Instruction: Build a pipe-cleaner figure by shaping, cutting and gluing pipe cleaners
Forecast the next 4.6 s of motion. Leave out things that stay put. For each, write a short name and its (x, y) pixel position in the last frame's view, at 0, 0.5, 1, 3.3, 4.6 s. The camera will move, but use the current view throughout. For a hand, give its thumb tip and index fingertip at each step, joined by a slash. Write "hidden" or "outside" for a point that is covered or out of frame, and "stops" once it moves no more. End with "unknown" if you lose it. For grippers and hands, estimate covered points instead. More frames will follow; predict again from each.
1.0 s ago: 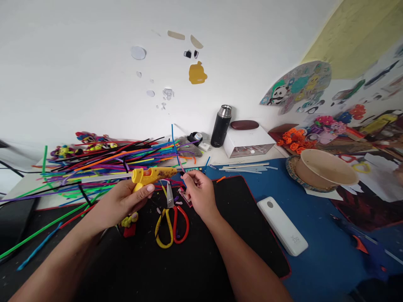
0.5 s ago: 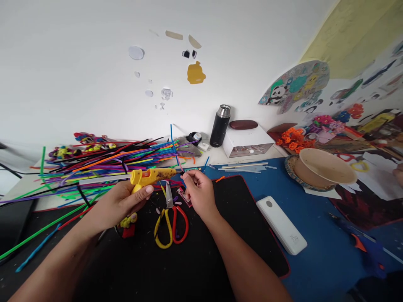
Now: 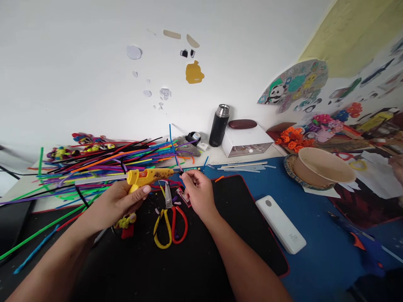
yellow hot glue gun: (146, 176) (145, 176) (145, 177) (225, 205) (222, 206)
small black pipe-cleaner piece: (179, 171) (179, 172) (180, 172) (179, 254) (147, 265)
left hand: (152, 186)/(136, 205) (150, 186)/(134, 206) (151, 188)/(136, 204) (211, 221)/(217, 201) unknown
right hand: (182, 173)/(183, 180) (181, 174)/(182, 180) (181, 172)/(182, 179) (181, 255)/(182, 263) (144, 258)/(152, 266)

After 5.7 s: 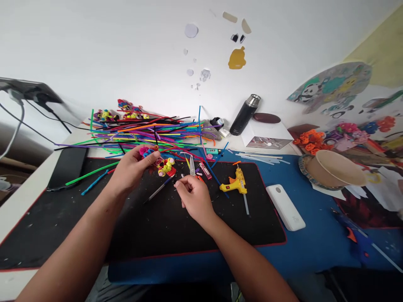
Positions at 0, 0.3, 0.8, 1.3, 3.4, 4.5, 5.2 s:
multicolored pipe-cleaner figure: (159, 162) (159, 155) (156, 152) (161, 153) (164, 155) (163, 154) (162, 153)
small black pipe-cleaner piece: (175, 185) (177, 174) (175, 168) (176, 170) (176, 170) (176, 169) (176, 166)
left hand: (161, 152)/(156, 154) (159, 148)/(155, 149) (154, 144)/(150, 148) (158, 146)/(153, 150) (162, 149)/(156, 151) (160, 148)/(154, 149) (158, 147)/(153, 150)
right hand: (176, 183)/(178, 190) (178, 173)/(180, 179) (176, 166)/(177, 172) (178, 168)/(178, 173) (178, 169)/(177, 174) (178, 168)/(174, 172) (178, 167)/(175, 168)

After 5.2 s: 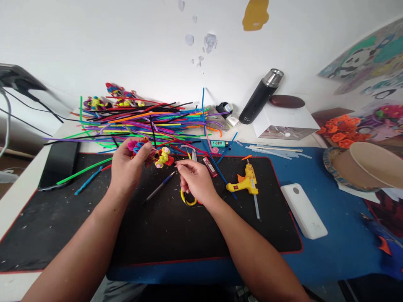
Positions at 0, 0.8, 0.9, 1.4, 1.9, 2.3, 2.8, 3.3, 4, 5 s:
small black pipe-cleaner piece: (176, 164) (176, 165) (176, 165) (175, 165) (174, 166) (175, 167) (176, 167) (175, 167) (174, 167) (192, 162)
right hand: (177, 165)/(174, 167) (176, 166)/(174, 167) (176, 166)/(174, 167) (177, 166)/(174, 167) (177, 166)/(174, 167) (175, 166)/(174, 167) (175, 167)/(174, 167) (176, 167)/(173, 168) (176, 167)/(172, 167) (192, 162)/(201, 175)

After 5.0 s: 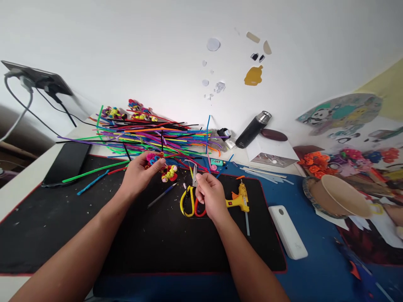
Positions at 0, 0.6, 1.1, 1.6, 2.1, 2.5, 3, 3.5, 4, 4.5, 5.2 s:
multicolored pipe-cleaner figure: (163, 168) (167, 174) (168, 175) (167, 176) (168, 176) (168, 176) (168, 176) (168, 182) (167, 189) stops
small black pipe-cleaner piece: (196, 174) (193, 192) (188, 191) (187, 192) (187, 193) (189, 195) (188, 196) (187, 190) (187, 183) (180, 182) (176, 185)
left hand: (166, 159)/(161, 158) (171, 167)/(167, 167) (172, 167)/(168, 168) (171, 167)/(167, 168) (172, 167)/(168, 168) (172, 168)/(168, 168) (174, 168)/(169, 170) (174, 171)/(173, 175) (178, 177)/(175, 181) (180, 185)/(176, 177) (180, 185)/(176, 177)
right hand: (198, 174)/(203, 187) (196, 196)/(193, 196) (191, 195)/(189, 192) (190, 197)/(189, 193) (190, 198)/(189, 196) (190, 196)/(192, 198) (187, 197)/(191, 199) (185, 192)/(190, 194) (186, 184)/(190, 186) (180, 181)/(185, 183) (172, 186)/(178, 190)

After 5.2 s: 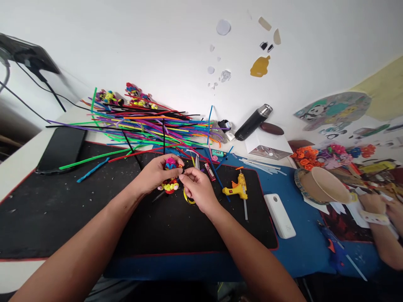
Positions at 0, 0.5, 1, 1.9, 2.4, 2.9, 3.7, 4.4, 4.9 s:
multicolored pipe-cleaner figure: (171, 176) (170, 179) (172, 178) (171, 178) (161, 157) (163, 157) (165, 157) stops
left hand: (186, 173)/(180, 166) (186, 174)/(182, 170) (188, 176)/(185, 169) (185, 177)/(186, 168) (164, 143)/(163, 144) unknown
right hand: (179, 174)/(183, 178) (182, 176)/(182, 182) (185, 174)/(185, 181) (184, 179)/(185, 180) (185, 175)/(189, 180) (181, 168)/(184, 174) stops

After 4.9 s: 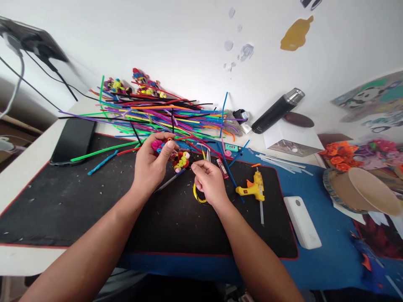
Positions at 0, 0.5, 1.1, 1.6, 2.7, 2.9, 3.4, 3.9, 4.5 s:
multicolored pipe-cleaner figure: (174, 155) (174, 155) (173, 155) (173, 150) (159, 150) stops
small black pipe-cleaner piece: (191, 165) (191, 166) (191, 166) (195, 167) (198, 173) (196, 171) (192, 169) stops
left hand: (174, 140)/(174, 138) (174, 141)/(174, 138) (175, 140)/(173, 137) (174, 139)/(170, 139) (195, 166)/(191, 170) (195, 169)/(193, 173) (195, 168)/(187, 173) stops
right hand: (191, 164)/(193, 169) (191, 164)/(193, 169) (191, 164)/(192, 169) (195, 165)/(197, 171) (198, 172)/(201, 178) (196, 171)/(199, 177) (191, 171)/(193, 169) (192, 173)/(191, 171) (192, 169)/(190, 168)

